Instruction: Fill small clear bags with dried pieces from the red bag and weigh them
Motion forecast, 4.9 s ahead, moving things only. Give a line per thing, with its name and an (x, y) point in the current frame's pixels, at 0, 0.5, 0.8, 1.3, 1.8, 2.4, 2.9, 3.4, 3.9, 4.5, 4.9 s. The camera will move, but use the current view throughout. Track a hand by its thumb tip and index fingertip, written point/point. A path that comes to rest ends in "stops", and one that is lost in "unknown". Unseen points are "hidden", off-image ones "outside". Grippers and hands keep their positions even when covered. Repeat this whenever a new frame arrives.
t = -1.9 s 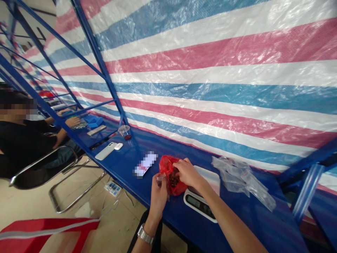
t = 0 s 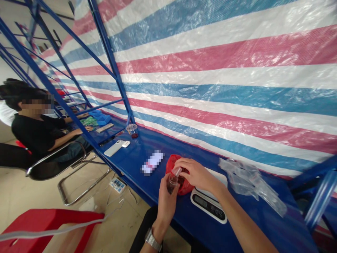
small clear zip bag: (172, 184) (172, 192) (171, 189) (172, 186) (174, 186) (173, 183) (172, 182) (173, 181) (175, 178) (178, 174) (175, 175)
left hand: (178, 183)/(171, 174) (178, 186)/(175, 184) (177, 181)/(173, 179) (176, 184)/(172, 176) (179, 186)/(174, 175) (177, 184)/(173, 174) (177, 183)/(174, 170) (176, 182)/(174, 171) unknown
right hand: (181, 171)/(174, 172) (188, 177)/(182, 177) (185, 180)/(180, 178) (182, 173)/(181, 172) (182, 177)/(179, 176) (186, 171)/(181, 170) (187, 171)/(181, 172) (184, 171)/(179, 170) (182, 174)/(180, 173) (184, 169)/(182, 173) (186, 173)/(181, 177)

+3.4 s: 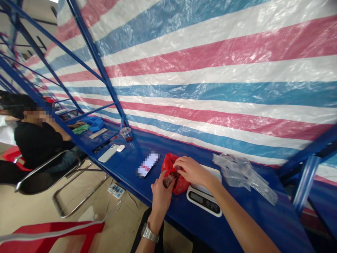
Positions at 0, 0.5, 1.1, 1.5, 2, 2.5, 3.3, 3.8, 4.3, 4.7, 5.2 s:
small clear zip bag: (168, 182) (170, 179) (171, 174) (168, 175) (178, 186) (178, 186) (168, 174) (168, 178) (168, 178) (176, 184) (180, 186)
right hand: (178, 171)/(173, 170) (177, 173)/(174, 173) (177, 168)/(175, 173) (178, 172)/(174, 177) (180, 170)/(176, 171) (178, 172)/(176, 171) (175, 167)/(171, 166) (171, 167)/(167, 163) (169, 170)/(166, 167) (176, 170)/(172, 164) (179, 173)/(175, 164)

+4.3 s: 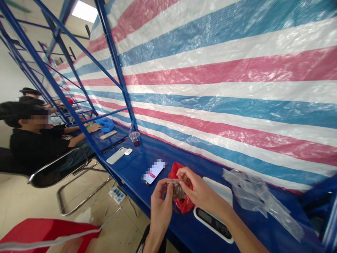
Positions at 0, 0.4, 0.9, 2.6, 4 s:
small clear zip bag: (178, 190) (185, 197) (188, 199) (214, 198) (213, 195)
left hand: (173, 182)/(174, 181) (178, 185)/(182, 188) (188, 192)/(190, 193) (178, 191)/(180, 191) (180, 193)/(179, 194)
right hand: (180, 181)/(176, 177) (186, 181)/(181, 175) (187, 184)/(183, 175) (219, 188)/(211, 189) (223, 186)/(215, 183)

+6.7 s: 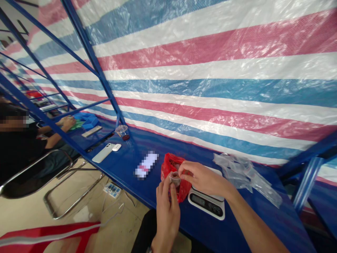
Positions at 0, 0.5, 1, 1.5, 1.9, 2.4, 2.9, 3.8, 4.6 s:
small clear zip bag: (175, 181) (172, 184) (172, 190) (171, 191) (173, 191) (177, 193) (208, 182) (210, 186) (208, 181)
right hand: (181, 176)/(180, 180) (174, 180)/(169, 176) (175, 184)/(169, 179) (172, 187)/(164, 179) (173, 187)/(164, 179) (170, 185)/(168, 178) (206, 168)/(198, 166) (200, 171)/(192, 171) (205, 171)/(201, 168)

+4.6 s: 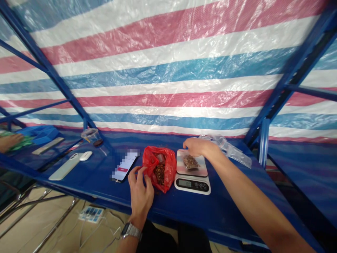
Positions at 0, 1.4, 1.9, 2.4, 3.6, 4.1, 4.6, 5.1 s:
small clear zip bag: (190, 162) (173, 144) stops
small clear zip bag: hidden (196, 141) (171, 138) (154, 164) (135, 168) (150, 187) (148, 175) (146, 164)
left hand: (145, 175)/(147, 168) (145, 175)/(146, 168) (153, 174)/(153, 168) (144, 178)/(142, 171) (139, 163)/(135, 157) (156, 185)/(154, 179) unknown
right hand: (187, 155)/(183, 153) (200, 144)/(190, 139) (171, 137)/(166, 129) (152, 157)/(153, 158) (161, 164)/(160, 161) (170, 165)/(161, 164) (167, 167)/(158, 167) (165, 157)/(158, 153)

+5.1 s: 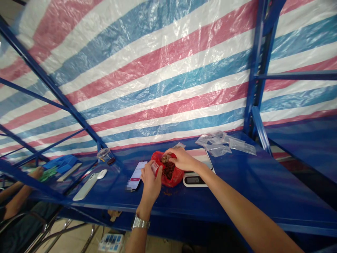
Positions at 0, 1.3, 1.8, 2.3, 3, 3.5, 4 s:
small clear scoop cup: (165, 158) (171, 165) (168, 170) (166, 169) (168, 167) (168, 169) (166, 162)
small clear zip bag: (154, 169) (151, 175) (146, 176) (146, 175) (143, 181) (151, 178) (155, 170)
left hand: (160, 167)/(155, 162) (155, 171)/(153, 168) (150, 169)/(150, 170) (149, 169)/(149, 170) (149, 174)/(142, 176) (162, 180)/(152, 172) (162, 172)/(158, 164)
right hand: (171, 160)/(164, 157) (176, 167)/(168, 167) (169, 169)/(166, 169) (168, 170)/(164, 169) (174, 169)/(166, 168) (172, 171)/(165, 171) (169, 163)/(162, 163)

